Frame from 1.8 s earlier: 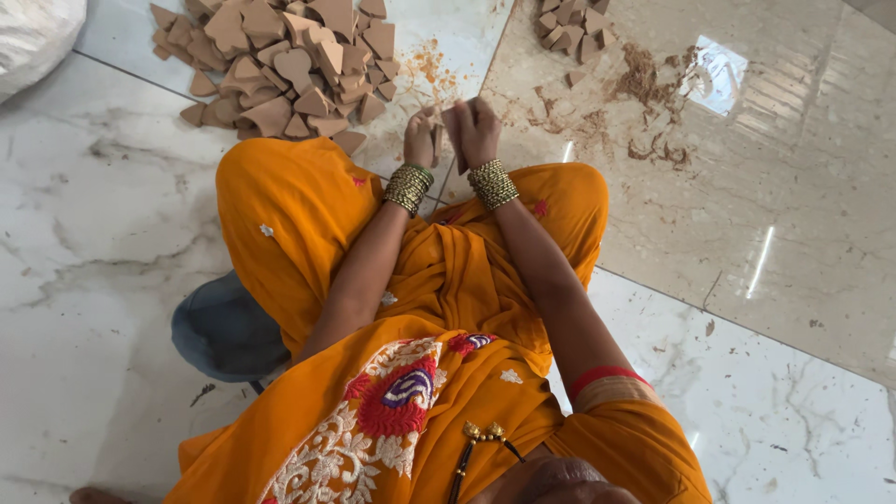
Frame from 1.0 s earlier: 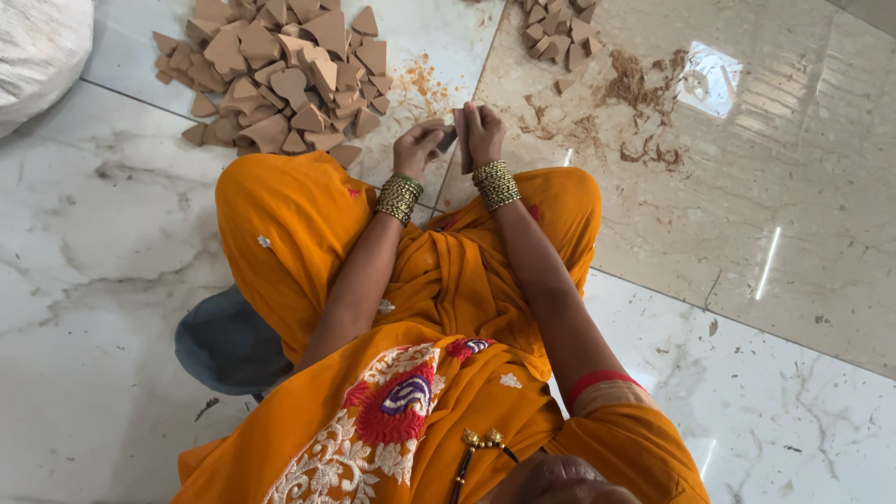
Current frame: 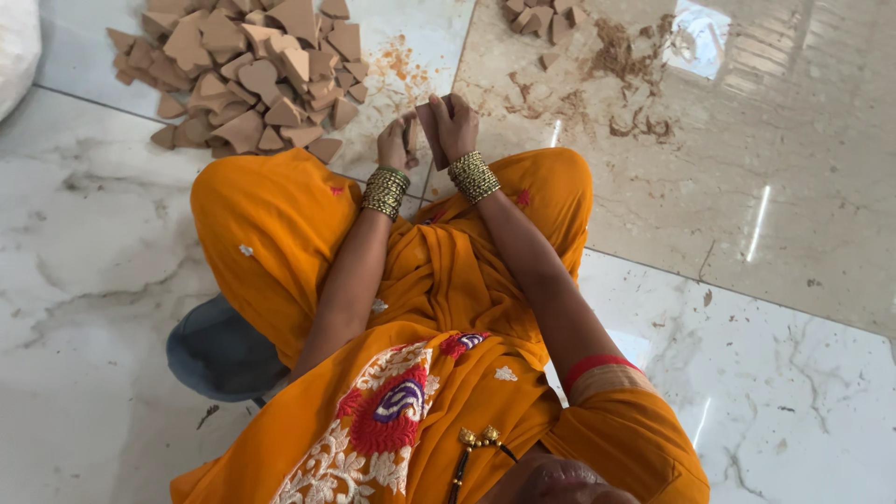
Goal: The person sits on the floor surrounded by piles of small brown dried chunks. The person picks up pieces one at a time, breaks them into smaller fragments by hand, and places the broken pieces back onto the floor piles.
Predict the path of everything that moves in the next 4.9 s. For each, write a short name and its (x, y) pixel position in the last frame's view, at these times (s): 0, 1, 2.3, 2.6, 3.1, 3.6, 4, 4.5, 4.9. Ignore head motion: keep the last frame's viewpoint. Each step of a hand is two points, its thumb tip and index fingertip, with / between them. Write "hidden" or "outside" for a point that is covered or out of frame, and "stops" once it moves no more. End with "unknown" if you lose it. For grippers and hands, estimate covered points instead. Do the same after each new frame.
dark reddish-brown sandpaper: (433, 134) (424, 129) (432, 106) (432, 108) (424, 125) (453, 110) (481, 67) (433, 103) (441, 118)
handful of tan flat pieces: hidden hidden outside outside (473, 76) (484, 73) stops
tan flat triangular piece: hidden hidden hidden hidden hidden hidden hidden (450, 98) (394, 131)
left hand: (403, 98)/(424, 94) (434, 100)/(431, 100) (436, 84)/(437, 76) (440, 79)/(436, 70) (438, 100)/(432, 92) (443, 125)/(442, 89) (443, 135)/(447, 125) (400, 90)/(413, 97) (370, 91)/(393, 84)
right hand: (423, 75)/(436, 95) (413, 80)/(424, 82) outside (436, 10)/outside (443, 99)/(436, 24) (434, 87)/(446, 64) (472, 54)/(490, 33) (421, 87)/(430, 69) (429, 92)/(425, 91)

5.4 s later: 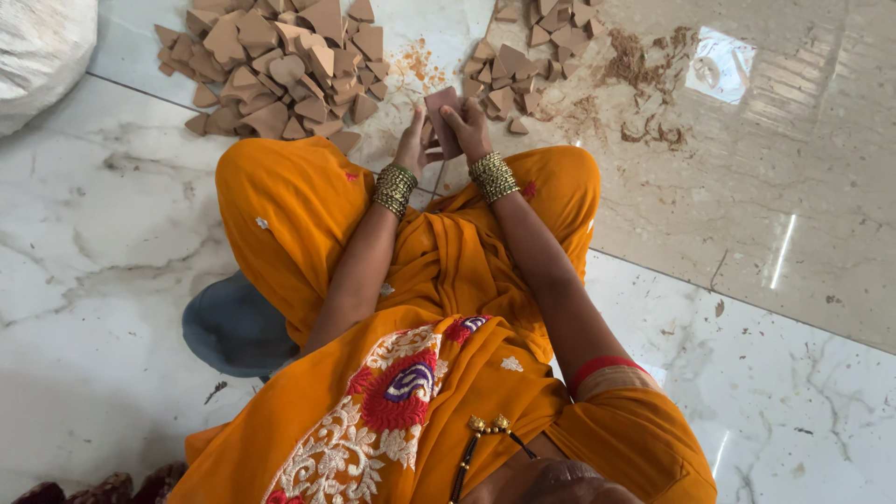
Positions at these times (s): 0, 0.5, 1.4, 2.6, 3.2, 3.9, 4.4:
dark reddish-brown sandpaper: (445, 120) (463, 107) (455, 117) (453, 115) (454, 115) (450, 117) (450, 102)
tan flat triangular piece: (427, 129) (435, 107) (428, 102) (434, 104) (432, 100) (425, 120) (424, 118)
left hand: (424, 85)/(447, 91) (458, 102)/(458, 87) (451, 108)/(437, 79) (450, 107)/(443, 82) (450, 106)/(444, 87) (460, 123)/(461, 90) (446, 102)/(442, 77)
right hand: (428, 87)/(438, 93) (448, 77)/(455, 44) (434, 98)/(435, 82) (430, 99)/(425, 85) (432, 92)/(430, 81) (434, 86)/(427, 78) (436, 86)/(460, 50)

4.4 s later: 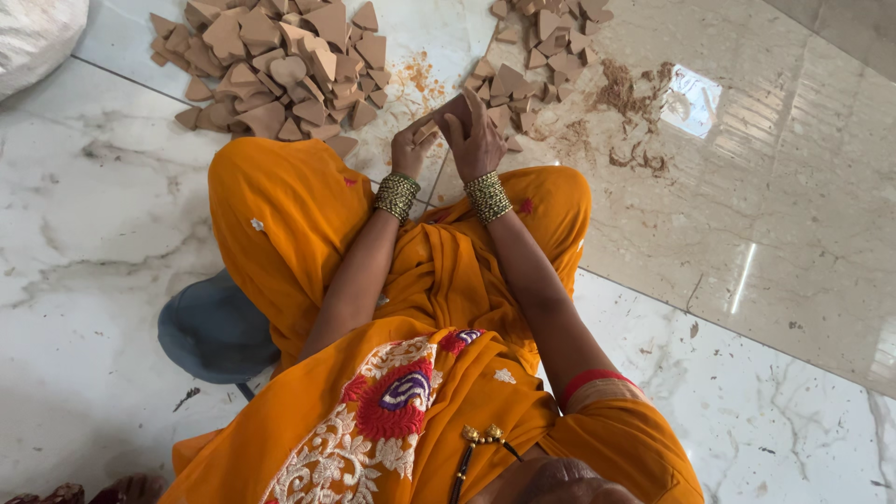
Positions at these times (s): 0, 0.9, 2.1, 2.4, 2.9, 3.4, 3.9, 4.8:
dark reddish-brown sandpaper: (454, 116) (452, 125) (462, 126) (483, 114) (475, 117) (485, 124) (453, 134) (431, 159)
left hand: (448, 116)/(446, 92) (434, 117)/(441, 79) (449, 117)/(450, 94) (452, 116)/(452, 94) (451, 115)/(454, 97) (434, 101)/(457, 114) (423, 95)/(433, 106) (405, 91)/(418, 104)
right hand: (440, 101)/(467, 68) (441, 107)/(462, 85) (446, 106)/(455, 94) (475, 88)/(499, 72) (463, 91)/(491, 72) (480, 79)/(487, 72) (445, 95)/(449, 100) (413, 119)/(424, 126)

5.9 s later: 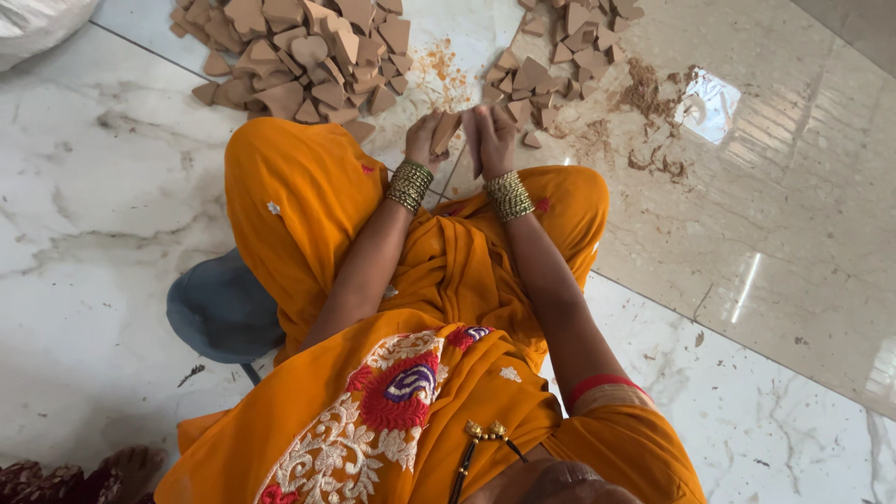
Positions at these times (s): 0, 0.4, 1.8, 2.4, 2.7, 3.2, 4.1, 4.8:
dark reddish-brown sandpaper: (473, 140) (508, 126) (524, 83) (460, 111) (428, 155) (451, 145) (475, 132) (450, 145)
small tan triangular piece: hidden hidden hidden (448, 77) (407, 108) (426, 123) (437, 133) (435, 133)
left hand: (443, 87)/(453, 101) (438, 97)/(441, 96) (462, 107)/(469, 106) (435, 68)/(451, 65) (383, 60)/(404, 49) (419, 79)/(442, 65) (433, 77)/(449, 66) (431, 82)/(446, 126)
right hand: (478, 83)/(468, 95) (529, 72)/(511, 72) (519, 41)/(541, 28) (461, 61)/(453, 57) (411, 115)/(408, 102) (433, 98)/(426, 117) (472, 74)/(470, 95) (441, 96)/(443, 106)

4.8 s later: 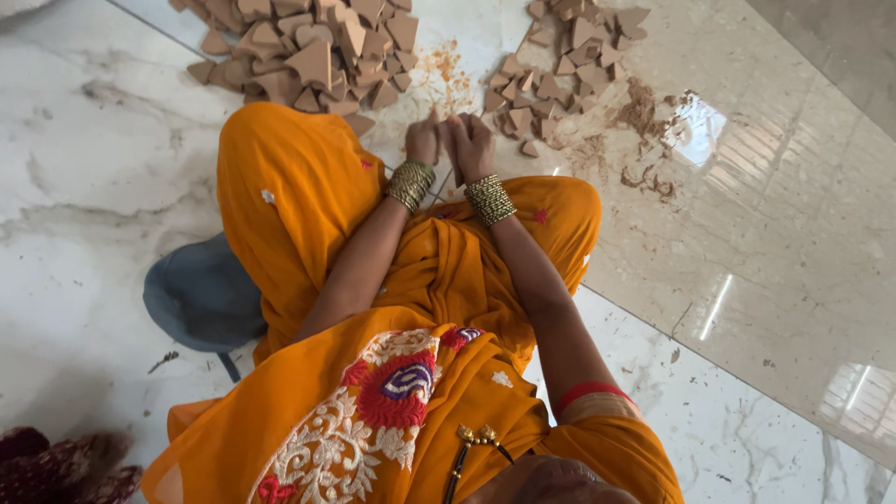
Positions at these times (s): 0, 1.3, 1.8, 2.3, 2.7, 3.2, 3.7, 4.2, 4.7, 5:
dark reddish-brown sandpaper: (452, 150) (453, 146) (458, 145) (462, 144) (468, 136) (463, 142) (449, 146) (453, 145) (464, 140) (466, 134)
small tan triangular piece: (437, 136) (440, 136) (442, 138) (445, 138) (443, 135) (445, 129) (432, 136) (440, 141) (452, 135) (456, 142)
left hand: (437, 85)/(449, 130) (439, 80)/(446, 129) (445, 94)/(452, 121) (451, 88)/(451, 131) (442, 85)/(453, 111) (441, 88)/(454, 113) (436, 93)/(441, 124) (456, 111)/(469, 122) (457, 106)/(471, 115) (467, 106)/(461, 147)
right hand: (447, 100)/(448, 110) (452, 100)/(458, 114) (459, 95)/(469, 108) (464, 86)/(473, 99) (474, 83)/(473, 90) (455, 93)/(468, 112) (441, 115)/(452, 119) (440, 121)/(452, 126) (455, 111)/(464, 115) (477, 91)/(479, 96)

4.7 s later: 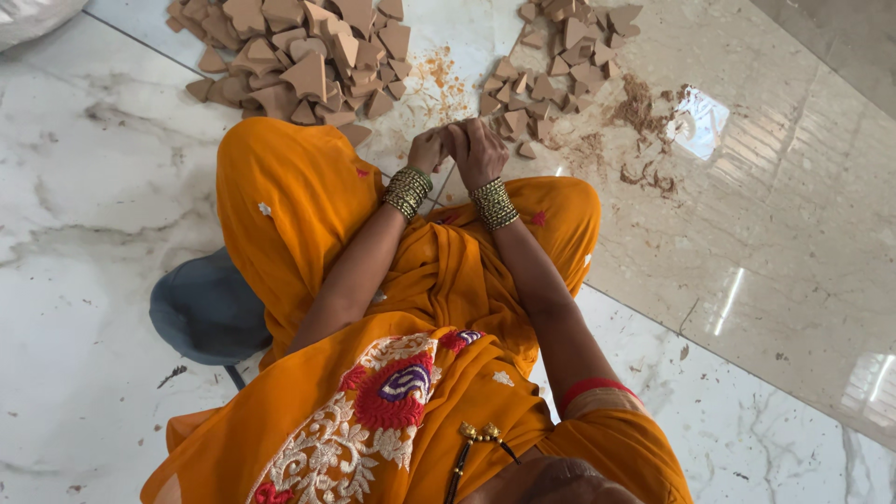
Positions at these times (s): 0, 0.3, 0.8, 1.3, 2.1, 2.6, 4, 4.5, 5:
dark reddish-brown sandpaper: (458, 144) (460, 138) (458, 151) (449, 158) (484, 142) (474, 163) (466, 146) (459, 147) (442, 156)
small tan triangular piece: (447, 140) (451, 147) (443, 146) (434, 146) (367, 91) hidden hidden hidden hidden
small tan flat chunk: hidden hidden hidden hidden hidden hidden (426, 134) (442, 146) (428, 143)
left hand: (450, 112)/(465, 120) (460, 110)/(456, 152) (452, 104)/(450, 143) (444, 102)/(449, 127) (345, 75)/(384, 82) (417, 102)/(432, 102) (426, 93)/(447, 119) (448, 107)/(450, 136) (430, 96)/(436, 125)
right hand: (448, 116)/(457, 119) (468, 95)/(471, 100) (463, 95)/(467, 114) (448, 114)/(450, 117) (485, 88)/(489, 102) (475, 122)/(490, 115) (469, 80)/(454, 108) (453, 95)/(466, 111) (437, 110)/(438, 119)

